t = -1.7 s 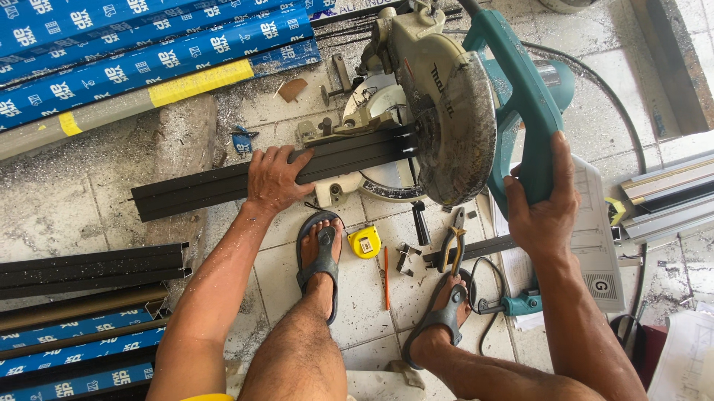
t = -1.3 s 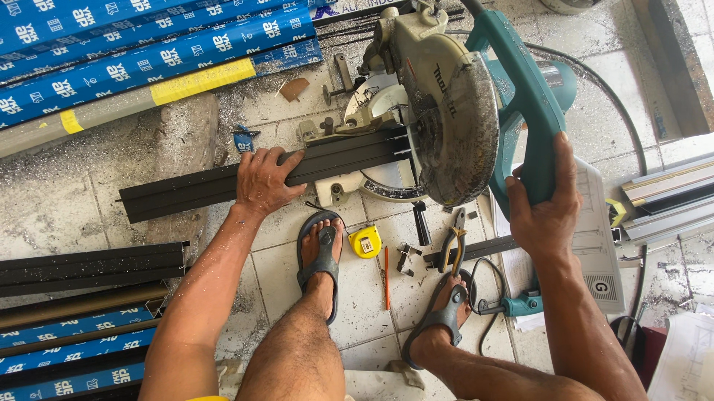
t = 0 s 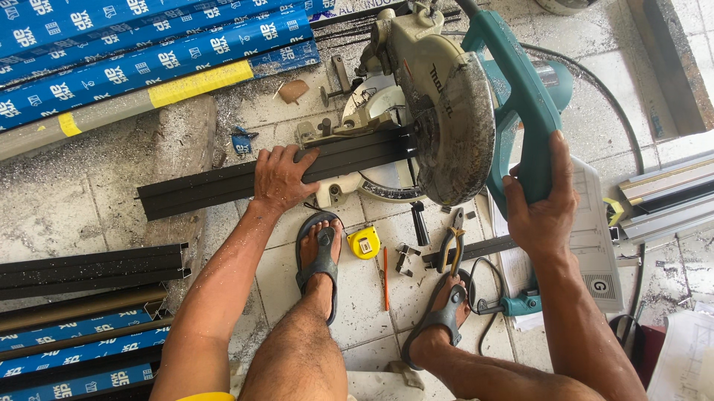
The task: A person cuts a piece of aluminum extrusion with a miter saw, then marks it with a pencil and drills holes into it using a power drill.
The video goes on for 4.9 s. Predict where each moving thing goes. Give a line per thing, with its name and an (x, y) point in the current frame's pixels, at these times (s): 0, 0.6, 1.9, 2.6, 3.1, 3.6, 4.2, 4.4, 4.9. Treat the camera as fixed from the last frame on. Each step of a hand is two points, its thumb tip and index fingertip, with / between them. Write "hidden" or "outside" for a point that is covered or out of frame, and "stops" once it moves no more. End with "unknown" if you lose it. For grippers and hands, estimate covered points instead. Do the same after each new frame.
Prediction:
long black aluminum extrusion with notched end: (281, 173) (284, 171) (288, 171) (290, 170) (289, 171) (250, 189) (265, 185) (268, 183) (279, 182)
Makita miter saw with teal handle: (465, 113) (465, 112) (465, 113) (464, 113) (484, 92) (484, 115) (486, 84) stops
small aluminum profile offcut: (407, 261) (407, 261) (407, 261) (407, 261) (407, 261) (407, 261) (407, 261) (407, 259) (382, 173)
left hand: (323, 179)/(316, 153) (327, 178)/(320, 153) (323, 180)/(324, 150) (325, 178)/(327, 149) (322, 184)/(323, 149) (278, 206)/(279, 173) (357, 191)/(357, 150) (360, 192)/(362, 149) (387, 189)/(380, 135)
right hand: (510, 179)/(557, 136) (510, 180)/(558, 136) (509, 180)/(557, 138) (509, 180)/(557, 138) (531, 145)/(603, 63) (546, 118)/(573, 90) (409, 279)/(405, 239) (410, 277)/(405, 239) (404, 188)/(388, 147)

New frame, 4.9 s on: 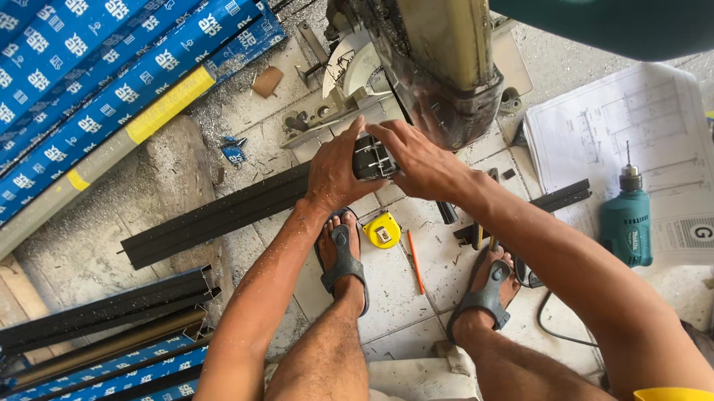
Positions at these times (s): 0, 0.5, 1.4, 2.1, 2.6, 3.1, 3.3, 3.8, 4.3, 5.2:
long black aluminum extrusion with notched end: (257, 204) (264, 198) (286, 192) (281, 196) (240, 213) (258, 188) (261, 186) (262, 181) stops
Makita miter saw with teal handle: (446, 53) (446, 53) (446, 53) (446, 53) (446, 53) (436, 16) (419, 22) (404, 37) (396, 78) (405, 86)
small aluminum profile offcut: (376, 159) (372, 153) (380, 158) (382, 171) (411, 246) stops
left hand: (385, 177)/(359, 117) (382, 169)/(357, 118) (395, 169)/(370, 135) (412, 186)/(391, 146) (340, 218)/(322, 197) (287, 198)/(275, 164) (289, 191)/(280, 155) (310, 182)/(292, 150) (312, 180)/(295, 147) (312, 179)/(297, 144)
right hand: (405, 172)/(372, 130) (399, 172)/(381, 112) (473, 267)/(475, 265) (472, 269)/(472, 256) (545, 248)/(573, 231) outside outside outside (524, 113)/outside (516, 144)/(590, 38)

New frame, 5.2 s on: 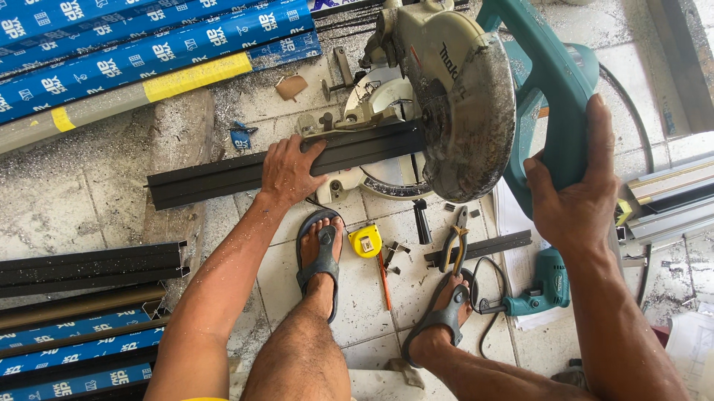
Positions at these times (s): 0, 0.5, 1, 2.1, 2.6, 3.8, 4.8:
right hand: (533, 164)/(601, 101) (530, 166)/(600, 107) (529, 168)/(597, 108) (530, 169)/(596, 108) (529, 169)/(595, 111) (524, 173)/(588, 121) (521, 177)/(583, 127)

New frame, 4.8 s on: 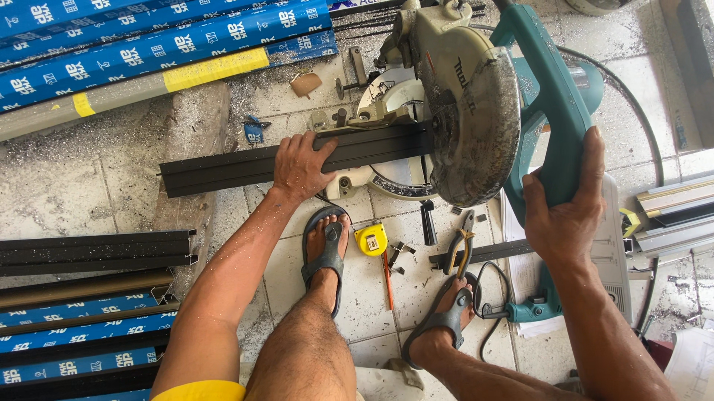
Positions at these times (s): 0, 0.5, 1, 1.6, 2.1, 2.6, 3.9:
long black aluminum extrusion with notched end: (299, 159) (299, 159) (299, 158) (299, 159) (292, 162) (246, 176) (274, 172)
Makita miter saw with teal handle: (490, 111) (489, 111) (488, 111) (488, 111) (520, 75) (506, 124) (517, 84)
small aluminum profile offcut: (402, 256) (402, 256) (402, 256) (402, 256) (402, 256) (402, 256) (389, 168)
left hand: (334, 172)/(335, 140) (335, 173)/(335, 140) (334, 173)/(335, 140) (334, 172)/(335, 140) (323, 178)/(322, 141) (270, 195)/(274, 160) (386, 191)/(388, 137)
right hand: (532, 181)/(596, 133) (532, 181)/(595, 135) (529, 182)/(593, 137) (529, 182)/(592, 135) (595, 90)/(658, 10) (622, 141)/(616, 119) (399, 189)/(397, 142)

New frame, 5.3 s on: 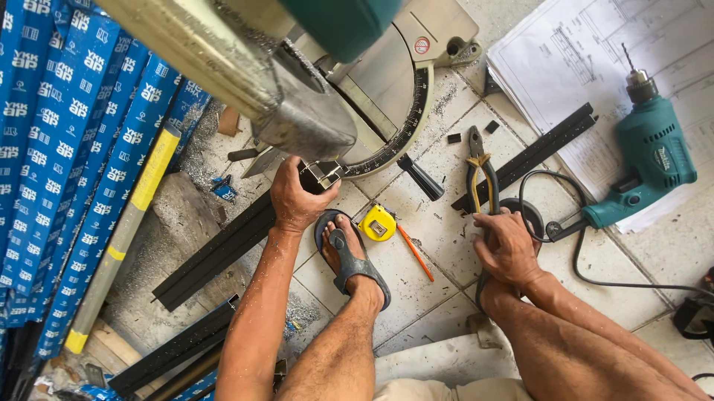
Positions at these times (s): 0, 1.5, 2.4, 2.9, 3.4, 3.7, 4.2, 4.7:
long black aluminum extrusion with notched end: (243, 234) (234, 242) (220, 255) (237, 227) (243, 214) stops
Makita miter saw with teal handle: (251, 50) (251, 50) (251, 50) (185, 106) (80, 196) (60, 256) (122, 220) (129, 218)
small aluminum profile offcut: (325, 175) (325, 166) (405, 227) stops
left hand: (337, 180)/(302, 153) (333, 185)/(295, 151) (365, 243)/(346, 214) (271, 223)/(248, 195) (288, 201)/(258, 171) stops
right hand: (474, 235)/(473, 216) (471, 233)/(469, 215) outside unknown

